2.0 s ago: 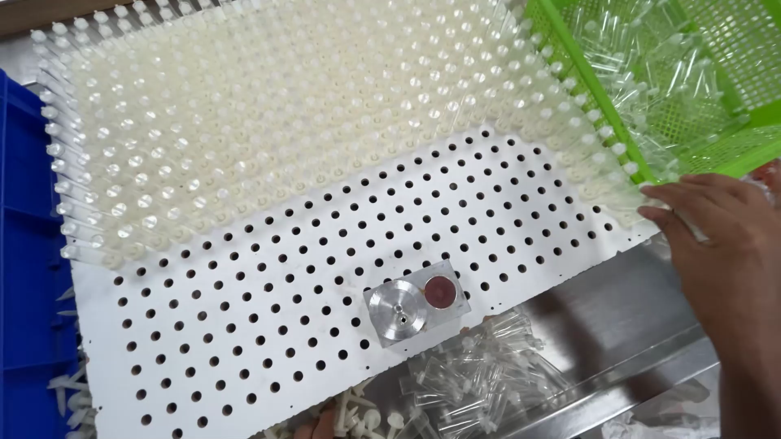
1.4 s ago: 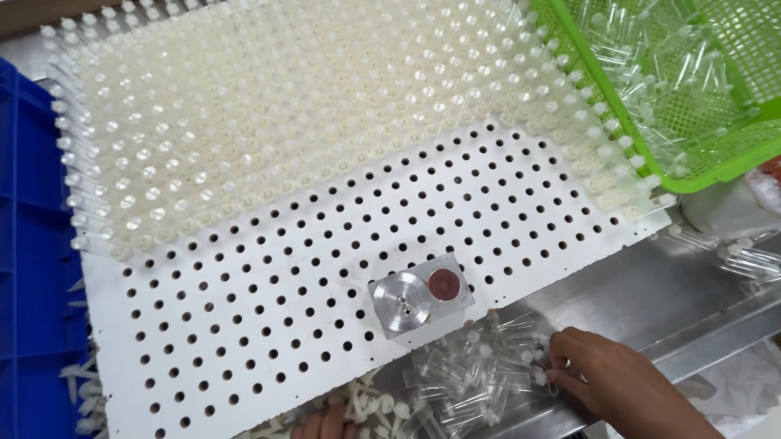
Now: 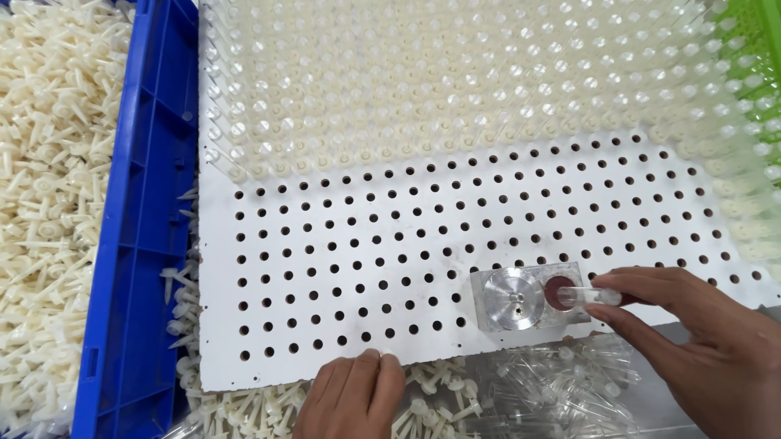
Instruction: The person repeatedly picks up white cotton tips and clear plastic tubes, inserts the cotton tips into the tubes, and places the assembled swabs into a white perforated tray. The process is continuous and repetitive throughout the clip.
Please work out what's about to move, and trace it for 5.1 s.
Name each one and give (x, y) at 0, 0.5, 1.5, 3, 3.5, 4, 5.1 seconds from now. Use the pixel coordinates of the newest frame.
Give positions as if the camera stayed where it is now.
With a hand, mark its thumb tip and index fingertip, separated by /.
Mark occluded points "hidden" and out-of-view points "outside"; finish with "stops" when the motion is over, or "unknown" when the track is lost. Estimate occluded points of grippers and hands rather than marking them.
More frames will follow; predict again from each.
clear plastic tube: (588, 296) (598, 312) (509, 367) hidden hidden hidden hidden
white cotton tip: (381, 355) (412, 362) (480, 378) hidden hidden hidden hidden
clear plastic tube: hidden hidden hidden hidden (668, 376) (588, 290) (515, 388)
white cotton tip: hidden hidden hidden hidden (385, 307) (396, 318) (471, 400)
left hand: (384, 380)/(383, 364) (387, 354)/(396, 333) (472, 386)/(470, 374) unknown
right hand: (603, 309)/(612, 279) (612, 324)/(621, 291) (522, 357)/(527, 361) (668, 380)/(669, 356) (686, 406)/(678, 379) (607, 305)/(610, 272) (540, 393)/(541, 367)

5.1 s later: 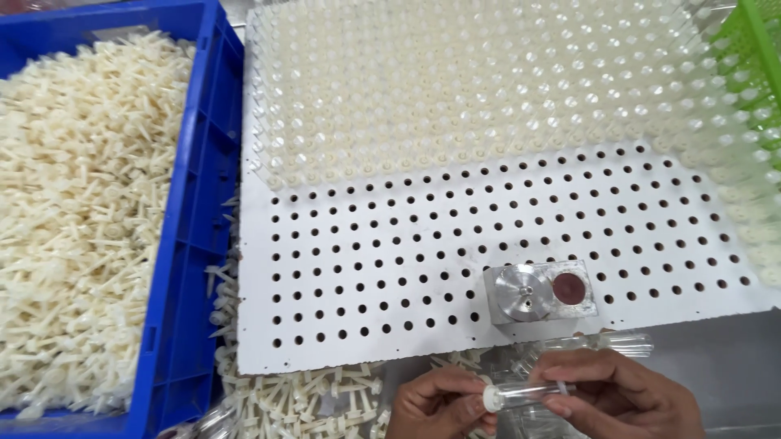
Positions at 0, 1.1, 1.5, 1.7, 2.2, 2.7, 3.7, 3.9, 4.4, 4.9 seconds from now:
clear plastic tube: hidden hidden hidden (644, 353) (615, 298) (613, 304) (517, 395) (633, 306) hidden hidden
white cotton tip: hidden hidden hidden hidden hidden (445, 406) (491, 402) (584, 294) hidden hidden
right hand: (558, 398)/(559, 373) outside (654, 377)/(650, 342) (663, 379)/(663, 350) (635, 313)/(636, 280) (625, 324)/(629, 295) (538, 377)/(539, 384) (650, 314)/(663, 286) (780, 167)/outside (654, 414)/(659, 393)

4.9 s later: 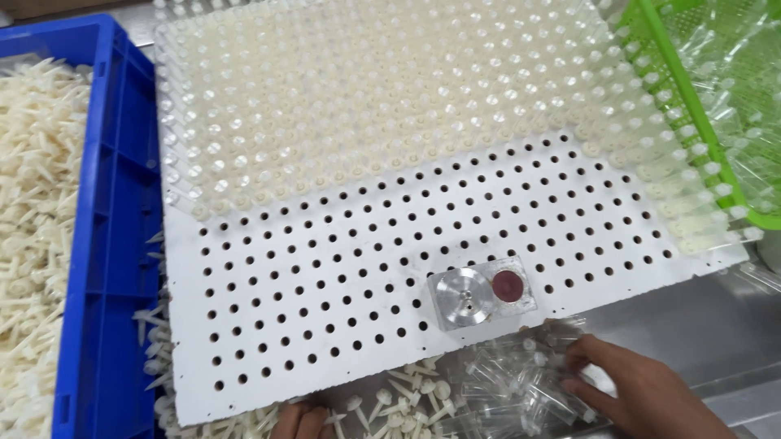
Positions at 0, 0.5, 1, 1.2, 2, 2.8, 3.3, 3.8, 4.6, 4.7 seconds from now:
clear plastic tube: hidden (523, 298) (518, 295) (517, 303) (465, 392) hidden hidden hidden hidden hidden
white cotton tip: hidden (353, 404) (360, 387) (404, 411) (429, 406) hidden hidden hidden hidden hidden
clear plastic tube: hidden hidden hidden hidden hidden hidden hidden (531, 310) (496, 365) (465, 405)
left hand: (323, 418)/(319, 415) (347, 410)/(342, 395) (353, 399)/(350, 378) (388, 413)/(393, 405) (424, 417)/(420, 408) unknown
right hand: (578, 390)/(580, 369) (543, 309)/(534, 280) (526, 307)/(521, 276) (530, 314)/(529, 290) (483, 378)/(485, 376) (695, 178)/(704, 155) (583, 371)/(577, 337) (556, 325)/(551, 291) (520, 366)/(511, 334) (496, 401)/(487, 368)

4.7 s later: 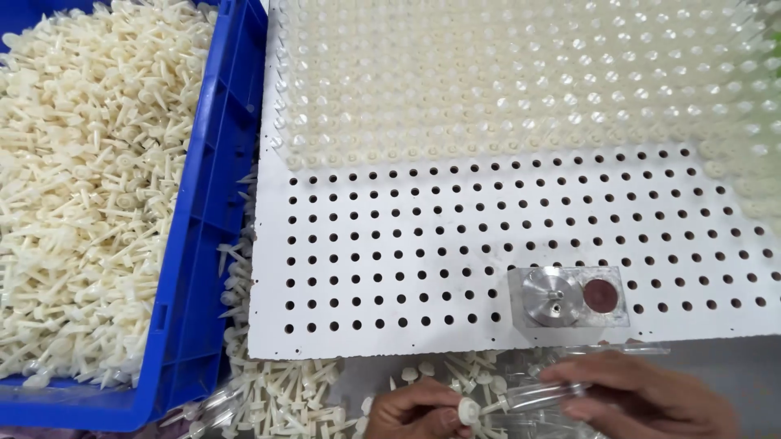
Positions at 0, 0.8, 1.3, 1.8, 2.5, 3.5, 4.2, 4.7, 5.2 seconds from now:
clear plastic tube: (543, 394) (557, 381) hidden hidden hidden hidden hidden hidden hidden
white cotton tip: (467, 411) (510, 388) hidden hidden hidden hidden hidden hidden hidden
clear plastic tube: hidden hidden hidden hidden (630, 295) (538, 406) (678, 346) hidden hidden
white cotton tip: hidden hidden hidden hidden hidden (500, 411) (619, 331) hidden hidden
left hand: (452, 413)/(457, 400) (490, 406)/(484, 387) unknown
right hand: (580, 398)/(575, 364) (598, 376)/(601, 361) outside (659, 371)/(660, 346) (651, 318)/(654, 281) (563, 414)/(558, 390) (707, 361)/(708, 342) outside (617, 391)/(630, 379)

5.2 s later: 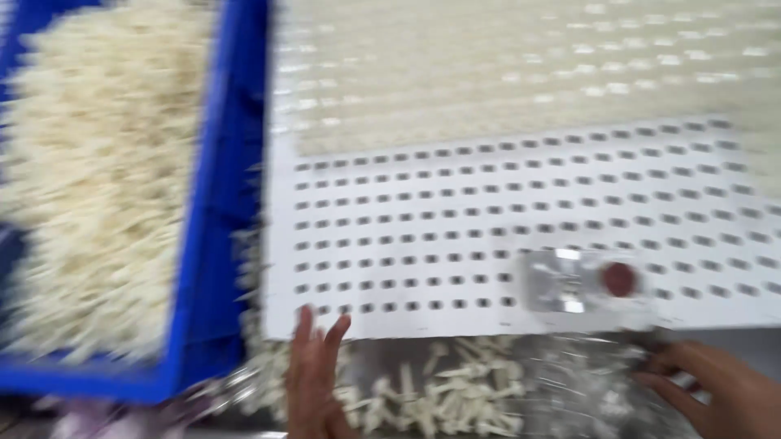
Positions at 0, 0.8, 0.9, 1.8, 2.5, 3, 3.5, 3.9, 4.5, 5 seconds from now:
clear plastic tube: hidden (664, 288) (657, 283) (543, 381) (548, 376) hidden hidden hidden hidden hidden
white cotton tip: hidden hidden hidden (502, 385) (518, 381) hidden hidden hidden hidden hidden
clear plastic tube: hidden hidden hidden hidden hidden hidden hidden hidden (740, 316) (759, 311)
left hand: (328, 366)/(338, 322) (417, 385)/(421, 357) (413, 383)/(419, 355) (485, 390)/(488, 377) (507, 394)/(511, 379) unknown
right hand: (646, 381)/(661, 369) (678, 301)/(688, 271) (671, 296)/(683, 266) (572, 392)/(569, 364) (578, 368)/(574, 370) outside (693, 386)/(701, 352) (663, 419)/(662, 385) (749, 332)/(762, 314) (780, 326)/outside

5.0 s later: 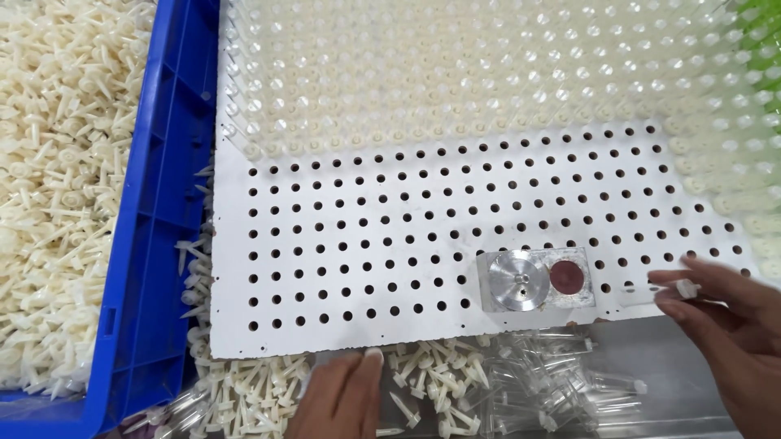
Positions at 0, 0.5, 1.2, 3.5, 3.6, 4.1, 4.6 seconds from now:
clear plastic tube: (659, 290) (583, 275) (513, 375) hidden hidden hidden hidden
white cotton tip: (373, 355) (378, 320) (464, 385) hidden hidden hidden hidden
clear plastic tube: hidden hidden hidden outside outside (591, 278) (583, 272)
left hand: (379, 380)/(378, 360) (380, 338)/(377, 321) (449, 386)/(456, 371) (354, 384)/(356, 374) (351, 384)/(356, 374) (374, 386)/(371, 362) (391, 396)/(389, 375)
right hand: (675, 302)/(682, 261) (594, 284)/(595, 258) (538, 384)/(534, 352) (746, 219)/(758, 203) outside (605, 289)/(606, 258) (587, 281)/(596, 256)

